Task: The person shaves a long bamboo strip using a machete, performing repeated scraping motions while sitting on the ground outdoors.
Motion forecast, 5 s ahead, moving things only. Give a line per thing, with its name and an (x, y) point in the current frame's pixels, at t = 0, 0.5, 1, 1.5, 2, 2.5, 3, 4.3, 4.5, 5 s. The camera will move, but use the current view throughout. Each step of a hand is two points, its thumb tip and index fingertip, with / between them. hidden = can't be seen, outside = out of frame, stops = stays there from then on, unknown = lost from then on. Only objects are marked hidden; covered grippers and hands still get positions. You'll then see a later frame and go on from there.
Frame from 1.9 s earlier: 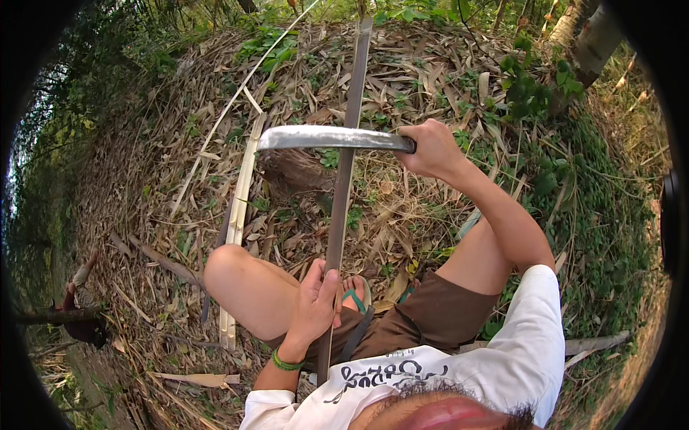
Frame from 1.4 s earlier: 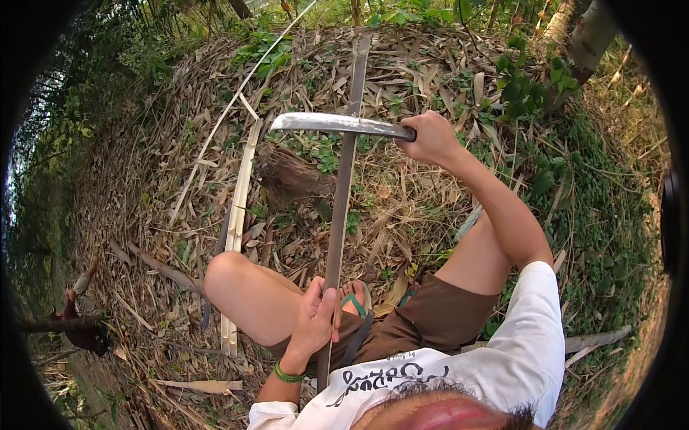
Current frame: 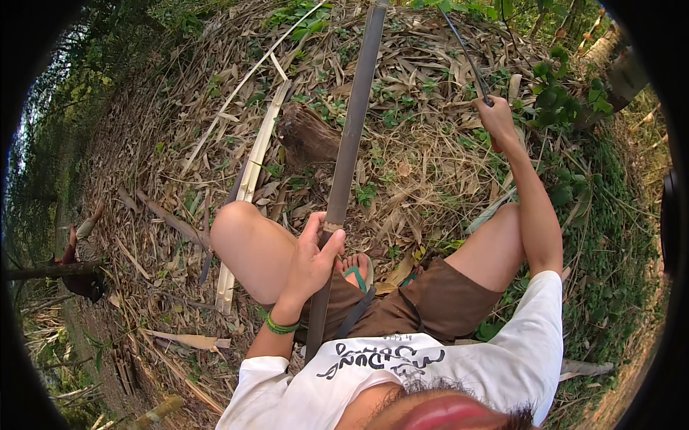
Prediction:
steel machete with reddish handle: (472, 67) (416, 74) (339, 204) (340, 197) (342, 187) (372, 108) (395, 87) (418, 91) (433, 79) (486, 72)
long bamboo strip with dark outer skin: (342, 183) (334, 187) (340, 179) (346, 172) (351, 163) (359, 183) (358, 181) (372, 193) (376, 197) (339, 193)
left hand: (342, 230)/(339, 222) (340, 215)/(336, 200) (355, 214)/(354, 208) (356, 207)/(360, 205) (359, 215)/(364, 215) (362, 228)/(368, 230) (353, 248)/(360, 248) (345, 288)/(348, 289) (347, 290)/(350, 291) (329, 274)/(344, 284)
right hand: (474, 101)/(480, 111) (434, 115)/(446, 122) (389, 194)/(393, 183) (388, 184)/(398, 175) (391, 177)/(404, 169) (413, 138)/(424, 137) (435, 123)/(443, 123) (455, 116)/(462, 118) (465, 107)/(472, 109) (483, 103)/(489, 115)

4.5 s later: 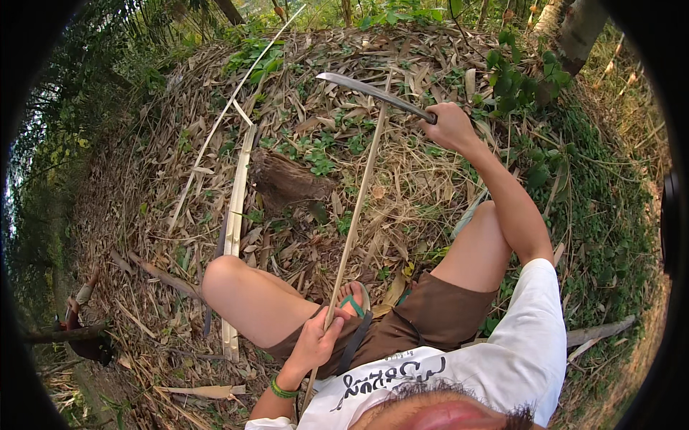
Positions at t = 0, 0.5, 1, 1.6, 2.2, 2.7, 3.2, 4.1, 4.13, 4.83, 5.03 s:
steel machete with reddish handle: (386, 97) (437, 76) (413, 73) (403, 74) (365, 67) (380, 80) (405, 73) (414, 72) (414, 71) (378, 90) (343, 95)
long bamboo strip with dark outer skin: (353, 226) (316, 229) (147, 263) (65, 336) (118, 174) (302, 192) (342, 190) (328, 213) (327, 216) (306, 231) (298, 220)
left hand: (343, 319)/(346, 319) (321, 308)/(338, 314) (163, 302)/(196, 284) unknown
right hand: (422, 117)/(430, 117) (441, 107)/(449, 118) (419, 109)/(425, 117) (406, 110)/(416, 121) (354, 122)/(366, 133) (342, 109)/(351, 118) (372, 92)/(367, 98) (385, 88)/(384, 96) (385, 90)/(383, 97) (382, 116)/(398, 134) (369, 125)/(380, 137)

